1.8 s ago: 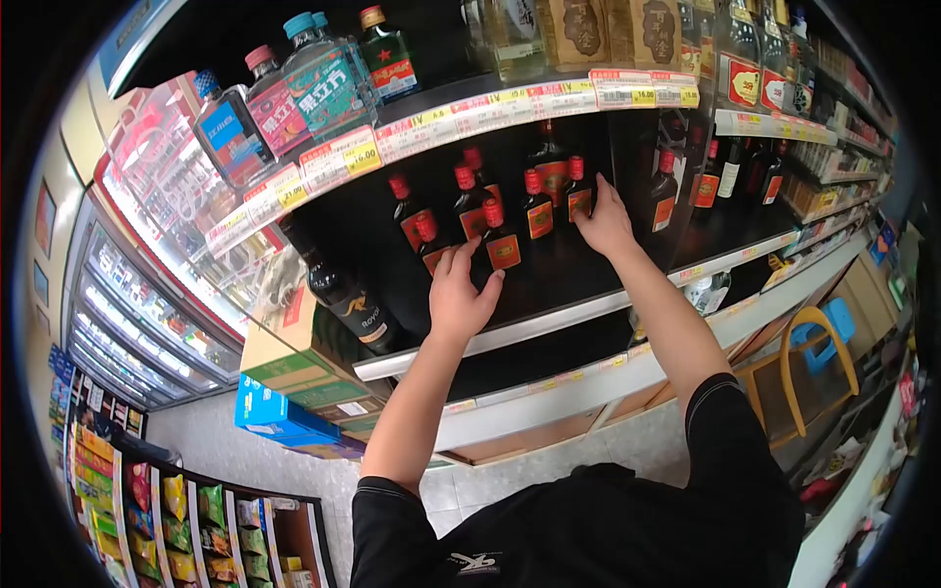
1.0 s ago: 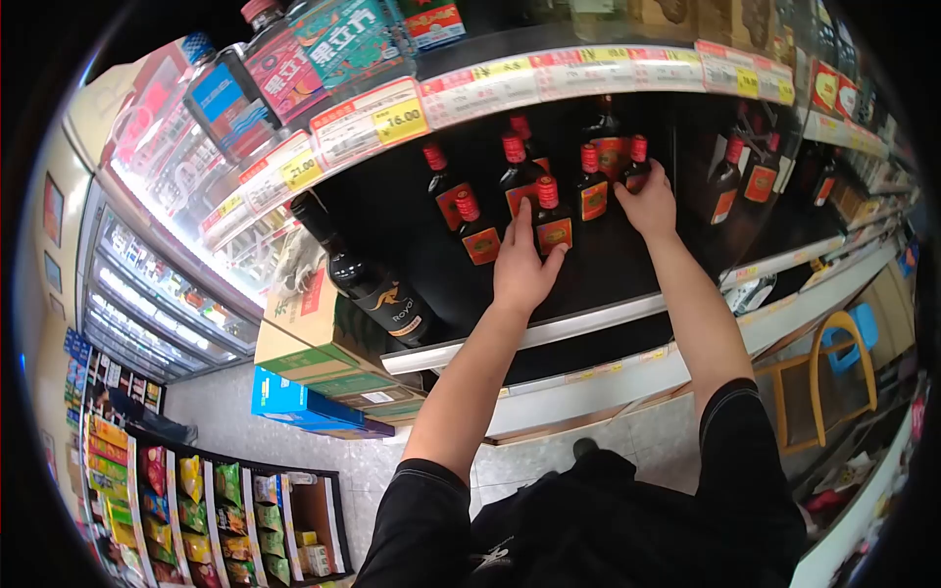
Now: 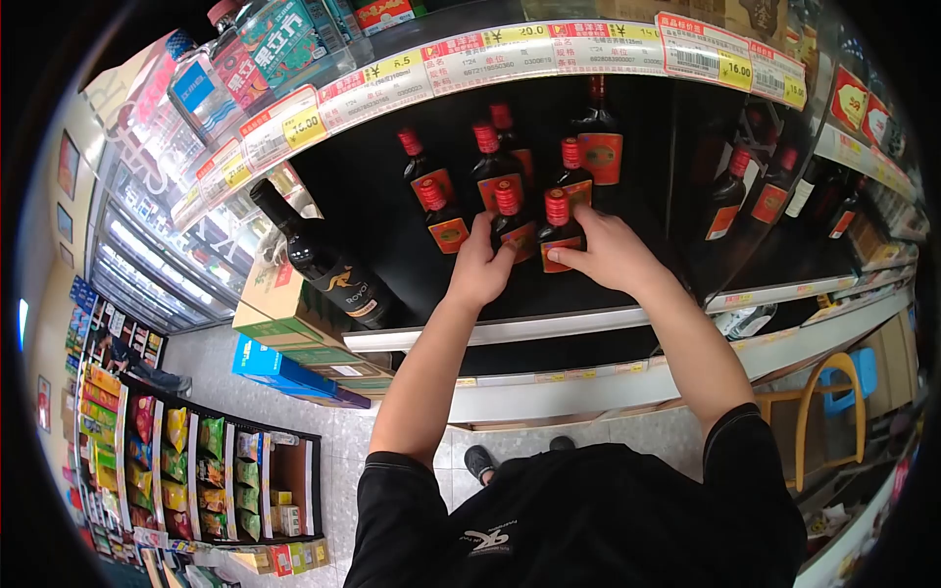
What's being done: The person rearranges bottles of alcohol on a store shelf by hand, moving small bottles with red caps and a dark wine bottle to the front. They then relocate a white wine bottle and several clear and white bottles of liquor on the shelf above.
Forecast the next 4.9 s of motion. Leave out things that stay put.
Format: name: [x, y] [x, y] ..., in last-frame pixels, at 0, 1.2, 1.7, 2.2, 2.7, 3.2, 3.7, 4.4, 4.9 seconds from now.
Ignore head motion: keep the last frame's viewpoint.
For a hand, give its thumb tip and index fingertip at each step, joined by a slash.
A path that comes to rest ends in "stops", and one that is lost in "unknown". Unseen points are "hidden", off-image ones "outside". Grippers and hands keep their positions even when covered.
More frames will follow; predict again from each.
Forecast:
small red-capped dark bottle: [560, 238] [512, 252] [506, 254] [480, 276] [466, 285] [466, 288] stops
small red-capped dark bottle: [513, 228] [501, 212] [495, 213] [470, 233] [451, 245] stops
small red-capped dark bottle: [575, 178] [575, 187] [577, 203] [530, 228] [479, 240] [471, 244] [466, 235] stops
medium red-capped dark bottle: [496, 171] [496, 171] [496, 171] [496, 171] [496, 171] [496, 171] [499, 180] [518, 180] [518, 178]
medium red-capped dark bottle: [512, 147] [512, 147] [512, 147] [512, 147] [512, 147] [512, 147] [512, 147] [504, 120] [512, 122]
left hand: [512, 242]/[498, 213] [533, 256]/[498, 215] [527, 260]/[498, 218] [499, 283]/[479, 232] [477, 292]/[454, 239] [463, 281]/[425, 229] [383, 164]/[383, 155] [499, 115]/[474, 86] [531, 127]/[515, 87]
right hand: [558, 260]/[571, 216] [573, 196]/[592, 153] [566, 215]/[575, 186] [531, 245]/[538, 212] [499, 254]/[479, 224] [502, 244]/[477, 221] [487, 160]/[506, 133] [498, 151]/[518, 132] [591, 98]/[622, 85]

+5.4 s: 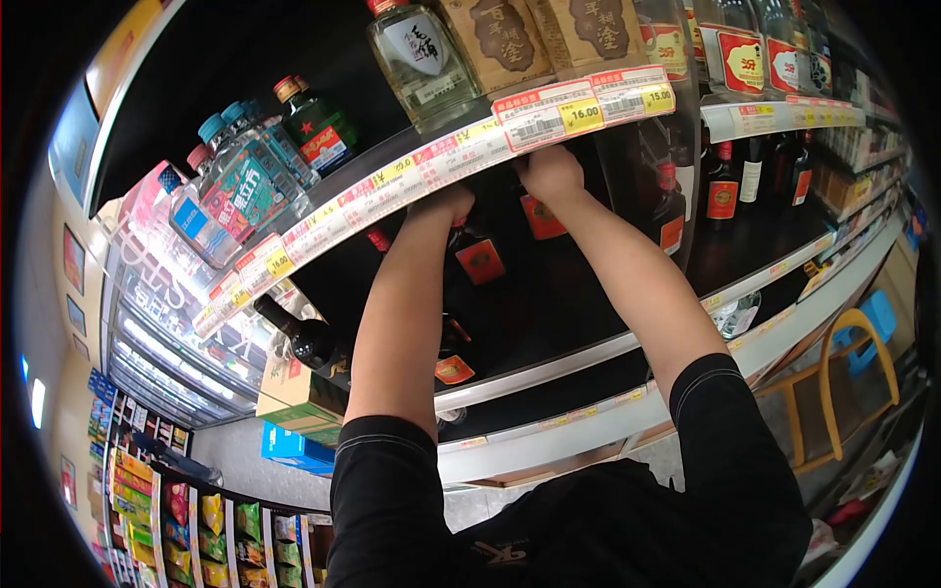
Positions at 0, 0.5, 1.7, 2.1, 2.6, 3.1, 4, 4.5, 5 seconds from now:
medium red-capped dark bottle: [382, 244] [382, 244] [382, 244] [382, 244] [408, 265] [451, 257] [521, 246] [522, 240] [523, 238]
medium red-capped dark bottle: [475, 251] [475, 251] [508, 241] [510, 239] [509, 235] [518, 225] [532, 223] [525, 204] [509, 197]
medium red-capped dark bottle: [462, 210] [464, 214] [508, 190] [500, 179] stops
large red-capped dark bottle: [540, 206] [561, 195] [560, 185] stops
left hand: [461, 192]/[453, 184] [457, 208]/[453, 207] [515, 170]/[505, 181] [435, 162]/[430, 142] [390, 229]/[389, 218] [452, 221]/[453, 202] [507, 207]/[500, 189] [515, 200]/[504, 178] [423, 316]/[370, 289]
right hand: [518, 163]/[534, 148] [543, 150]/[546, 147] [487, 216]/[501, 199] [489, 218]/[504, 198] [483, 209]/[504, 201] [489, 201]/[501, 187] [505, 203]/[509, 182] [519, 180]/[521, 167] [542, 281]/[544, 261]

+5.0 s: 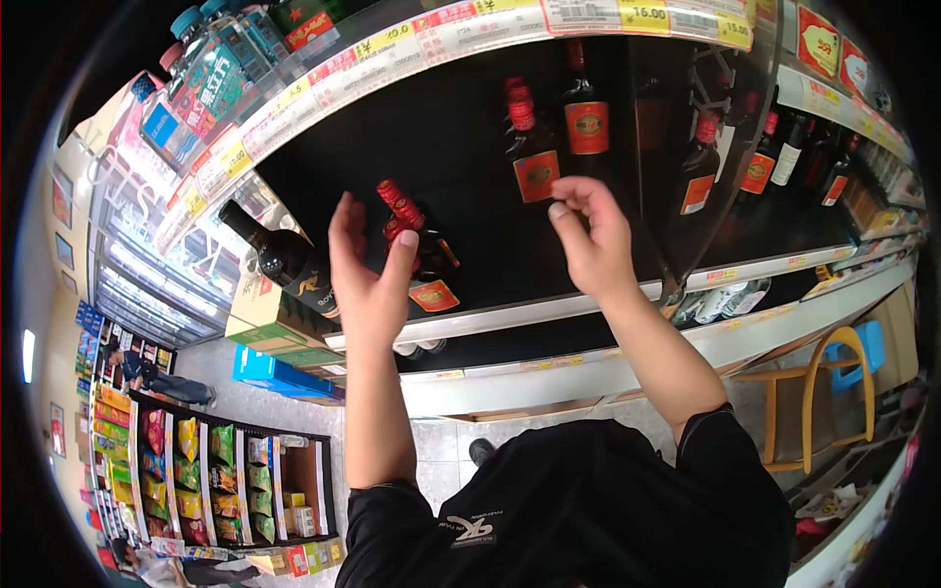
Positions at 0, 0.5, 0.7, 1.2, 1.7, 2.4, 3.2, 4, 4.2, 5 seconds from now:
small red-capped dark bottle: [426, 284] [423, 284] [422, 283] [425, 284] [427, 284] [446, 236] [456, 219] [466, 208] [474, 201] [489, 189]
small red-capped dark bottle: [416, 256] [411, 246] [413, 244] [412, 256] [413, 256] [435, 203] [449, 185] [458, 177] [465, 168] [480, 155]
small red-capped dark bottle: [428, 240] [422, 230] [421, 227] [419, 236] [419, 235] [434, 184] [445, 168] [453, 160] [461, 152] [476, 140]
small red-capped dark bottle: [403, 210] [403, 210] [398, 204] [404, 210] [411, 209] [427, 167] [438, 151] [446, 144] [454, 136] [471, 125]
left hand: [406, 231]/[349, 196] [350, 228]/[384, 212] [359, 227]/[388, 216] [368, 236]/[400, 225] [372, 241]/[401, 229] [417, 201]/[426, 189] [427, 179]/[434, 171] [440, 173]/[447, 167] [448, 165]/[454, 161] [464, 154]/[468, 151]
right hand: [551, 210]/[557, 188] [429, 203]/[448, 194] [431, 199]/[443, 195] [435, 197]/[427, 204] [436, 217]/[441, 212] [458, 190]/[464, 178] [453, 188]/[476, 175] [475, 232]/[499, 210] [478, 223]/[509, 209] [501, 211]/[527, 201]

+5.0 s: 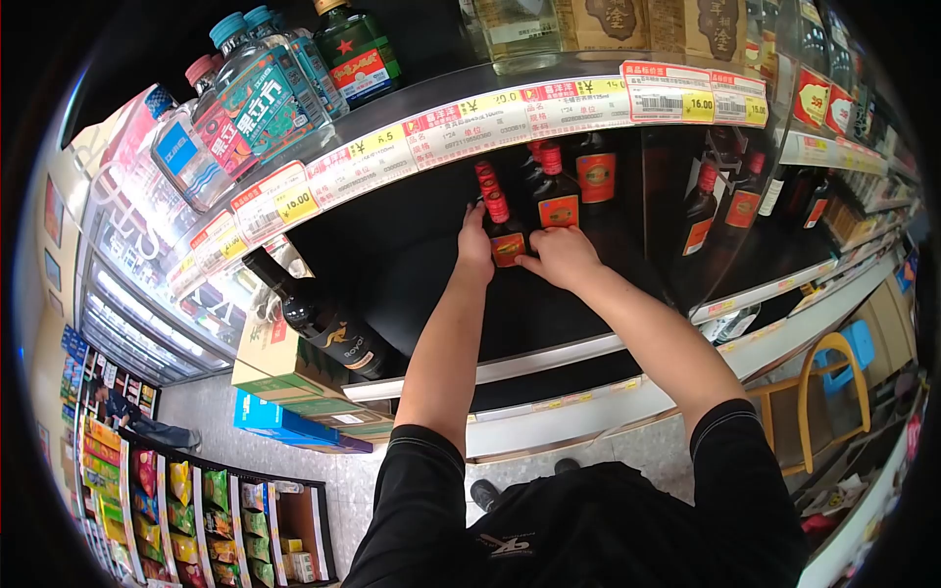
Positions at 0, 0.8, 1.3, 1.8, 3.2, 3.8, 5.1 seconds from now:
dark wine bottle with kangaroo label: [326, 325] [326, 325] [326, 325] [324, 323] [335, 229] [348, 241] [348, 241]
medium red-capped dark bottle: [700, 215] [700, 215] [700, 215] [700, 215] [700, 215] [700, 215] [732, 232]
left hand: [479, 203]/[478, 200] [485, 196]/[484, 195] [471, 207]/[465, 204] [373, 345]/[305, 336] [374, 243]/[322, 245] [440, 397]/[431, 378] [726, 409]/[730, 401]
right hand: [520, 260]/[542, 249] [528, 251]/[544, 253] [529, 257]/[543, 254] [476, 362]/[475, 350] [643, 428]/[639, 419] [617, 442]/[618, 435] [742, 206]/[739, 199]

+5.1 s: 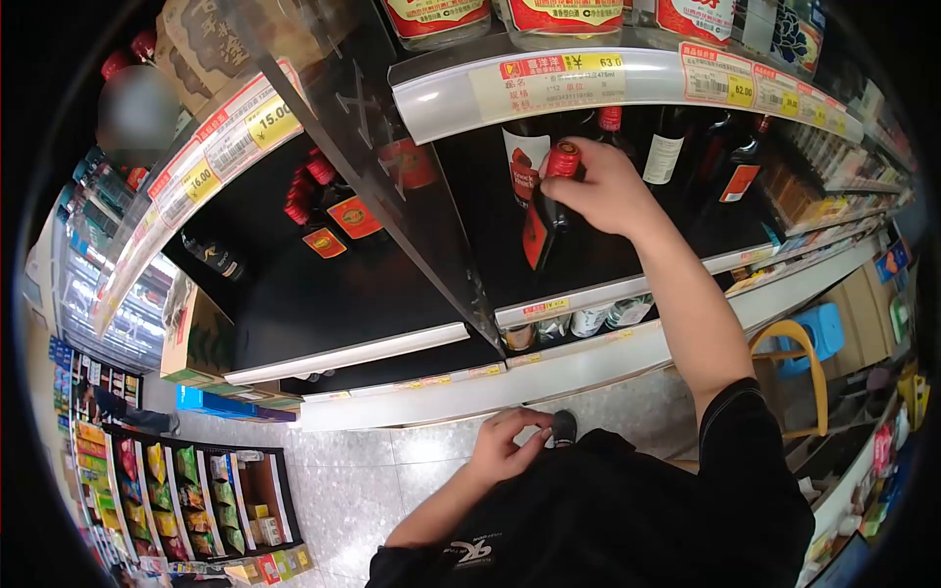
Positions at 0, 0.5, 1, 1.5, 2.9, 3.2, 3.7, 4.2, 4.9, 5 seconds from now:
medium red-capped dark bottle: [547, 218] [633, 294] [555, 380] [343, 384] [289, 285] [301, 284] [337, 262] [356, 248] [356, 236] [357, 235]
medium red-capped dark bottle: [610, 135] [610, 135] [610, 135] [614, 170] [348, 254] [347, 231] [338, 215] [328, 207] stops
left hand: [542, 432]/[545, 424] [575, 377]/[547, 306] [557, 416]/[570, 364] [349, 412]/[352, 357] [301, 297]/[292, 272] [313, 300]/[302, 274] [346, 280]/[329, 248] [355, 276]/[310, 241] [356, 260]/[338, 232] [356, 257]/[336, 233]
right hand: [548, 184]/[553, 172] [690, 230]/[654, 219] [576, 246]/[554, 252] [604, 157]/[626, 140] [337, 232]/[340, 207] [335, 212]/[337, 183] [348, 194]/[354, 172] [375, 223]/[393, 208] [370, 232]/[377, 213] [371, 232]/[376, 218]

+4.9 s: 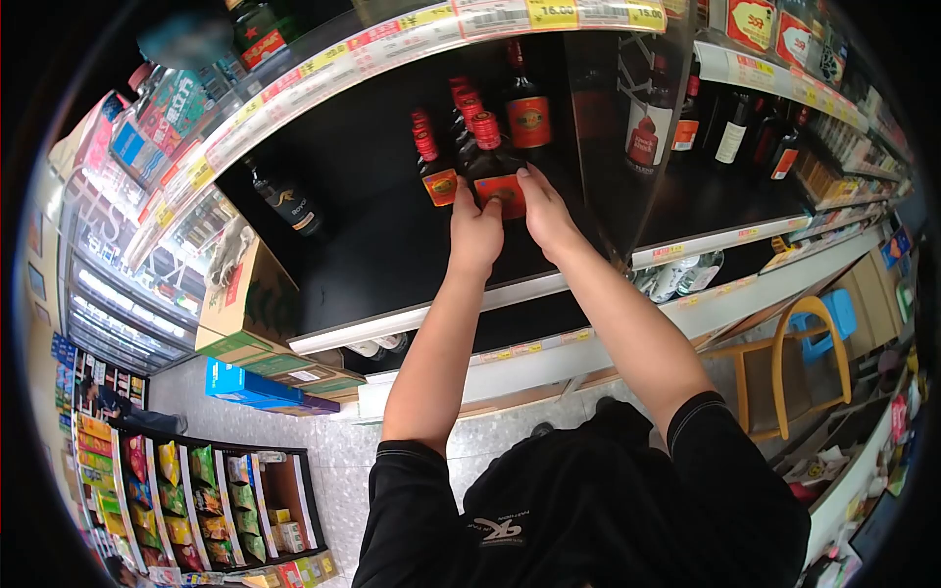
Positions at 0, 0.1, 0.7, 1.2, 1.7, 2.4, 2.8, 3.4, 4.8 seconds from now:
medium red-capped dark bottle: [687, 122] [687, 122] [687, 122] [687, 122] [688, 129] [713, 140] [789, 242] [529, 250] [480, 208]
left hand: [494, 199]/[463, 176] [489, 199]/[459, 178] [489, 204]/[470, 179] [480, 227]/[441, 198] [570, 337]/[555, 311] [607, 351]/[604, 335] [667, 372]/[668, 341] [571, 257]/[512, 229] [505, 209]/[489, 199]
right hand: [524, 169]/[514, 159] [523, 169]/[513, 162] [523, 202]/[524, 156] [615, 347]/[594, 319] [686, 94]/[704, 87] [727, 125]/[736, 120] [826, 239]/[830, 223] [565, 245]/[562, 183] [660, 333]/[658, 317]

